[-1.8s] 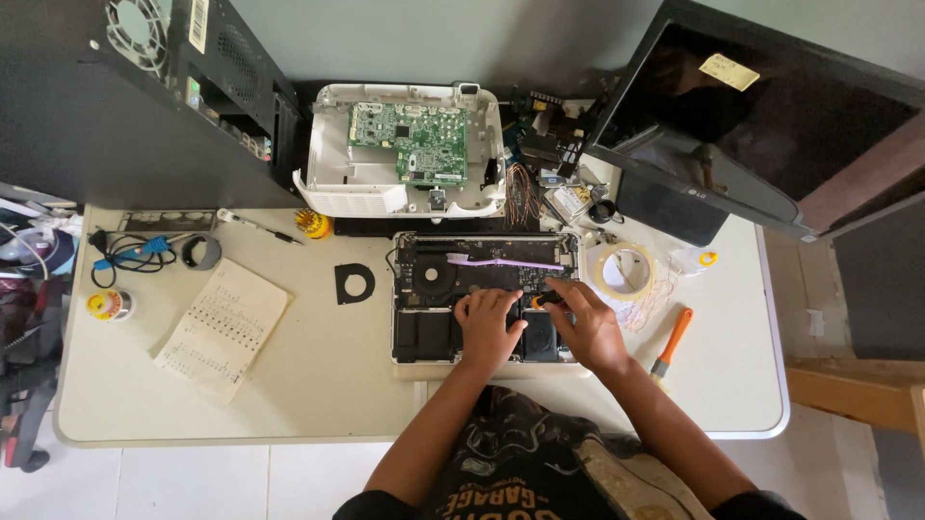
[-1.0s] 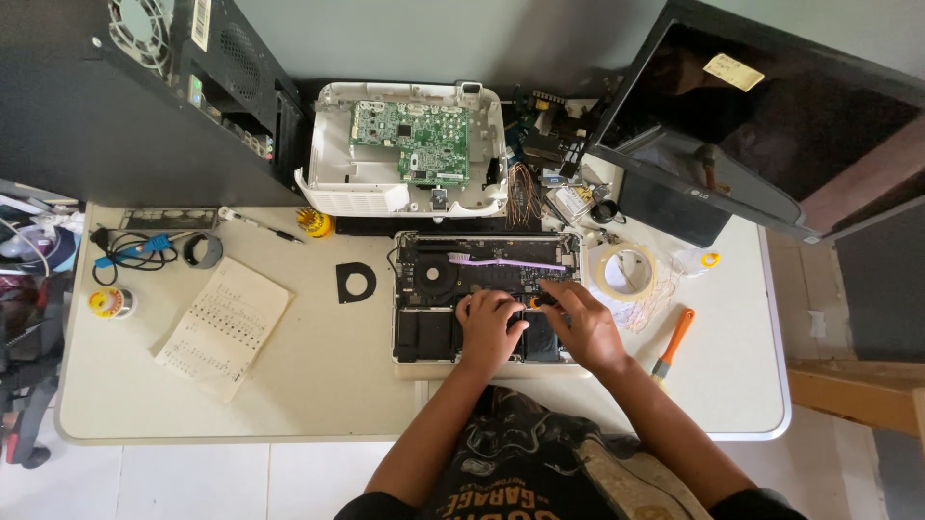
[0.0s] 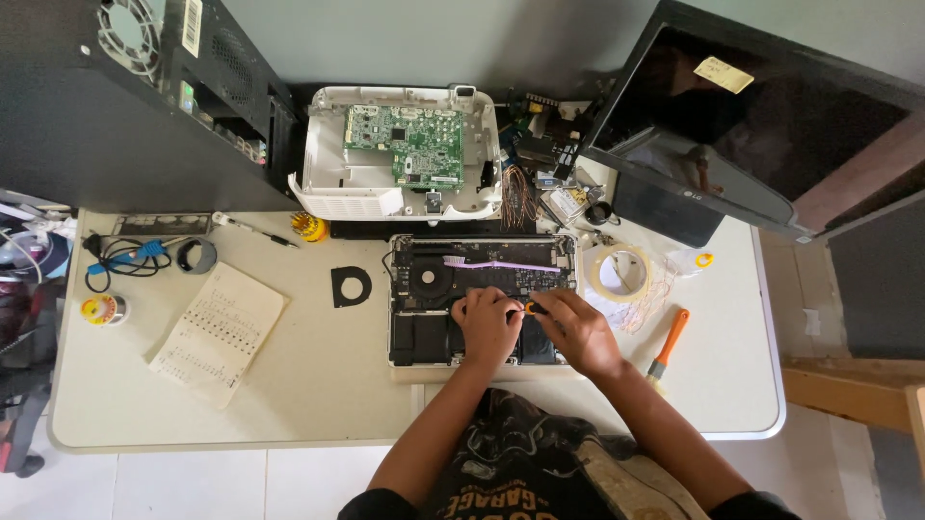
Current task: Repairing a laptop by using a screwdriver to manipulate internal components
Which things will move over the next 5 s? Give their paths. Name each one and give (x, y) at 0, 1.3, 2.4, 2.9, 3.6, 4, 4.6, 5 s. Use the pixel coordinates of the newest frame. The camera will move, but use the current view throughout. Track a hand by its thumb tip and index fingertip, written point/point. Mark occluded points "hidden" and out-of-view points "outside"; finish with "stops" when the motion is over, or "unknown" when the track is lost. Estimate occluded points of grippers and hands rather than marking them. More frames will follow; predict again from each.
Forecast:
orange and black screwdriver: (535, 308) (533, 321) (526, 317) (521, 318) (539, 308) (540, 308) (562, 305) (557, 304)
left hand: (518, 312)/(519, 313) (519, 310)/(517, 318) (518, 313)/(517, 319) (521, 314)/(516, 316) (522, 313)/(517, 309) (520, 310)/(518, 311) (522, 313)/(523, 299) (521, 311)/(514, 277)
right hand: (535, 312)/(530, 296) (525, 329)/(524, 308) (531, 327)/(516, 305) (513, 330)/(510, 308) (537, 318)/(538, 297) (542, 317)/(540, 296) (565, 309)/(573, 290) (560, 310)/(568, 291)

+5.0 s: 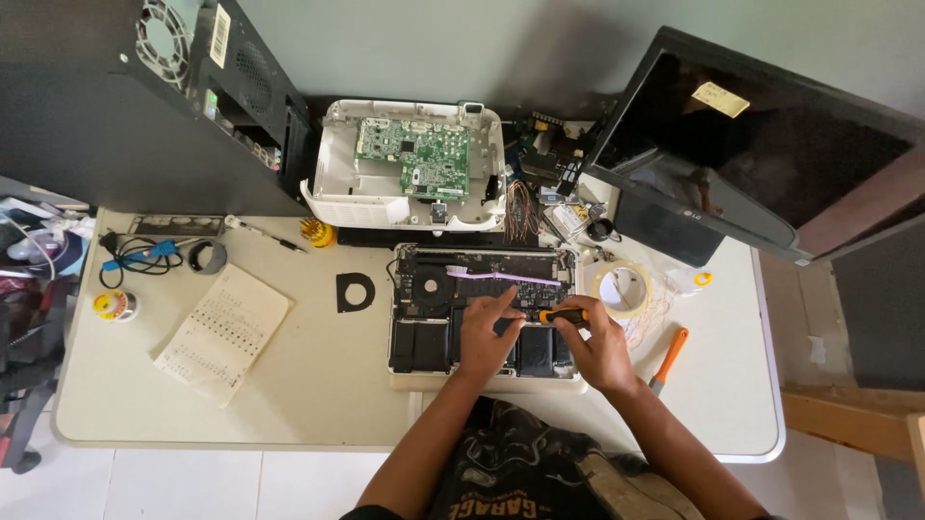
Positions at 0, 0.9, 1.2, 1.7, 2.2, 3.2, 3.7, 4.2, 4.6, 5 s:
orange and black screwdriver: (556, 315) (551, 319) (550, 314) (548, 312) (557, 312) (546, 310) (538, 313) (534, 315) (532, 316) (525, 319)
left hand: (522, 321)/(515, 288) (521, 342)/(509, 292) (521, 345)/(507, 295) (518, 343)/(505, 296) (520, 370)/(517, 300) (521, 377)/(511, 319) (521, 375)/(518, 325) stops
right hand: (560, 321)/(568, 302) (546, 323)/(554, 304) (545, 318)/(556, 301) (541, 317)/(551, 299) (554, 315)/(564, 298) (540, 314)/(549, 297) (534, 318)/(539, 300) (531, 322)/(535, 304) (530, 322)/(533, 307) (524, 326)/(523, 313)

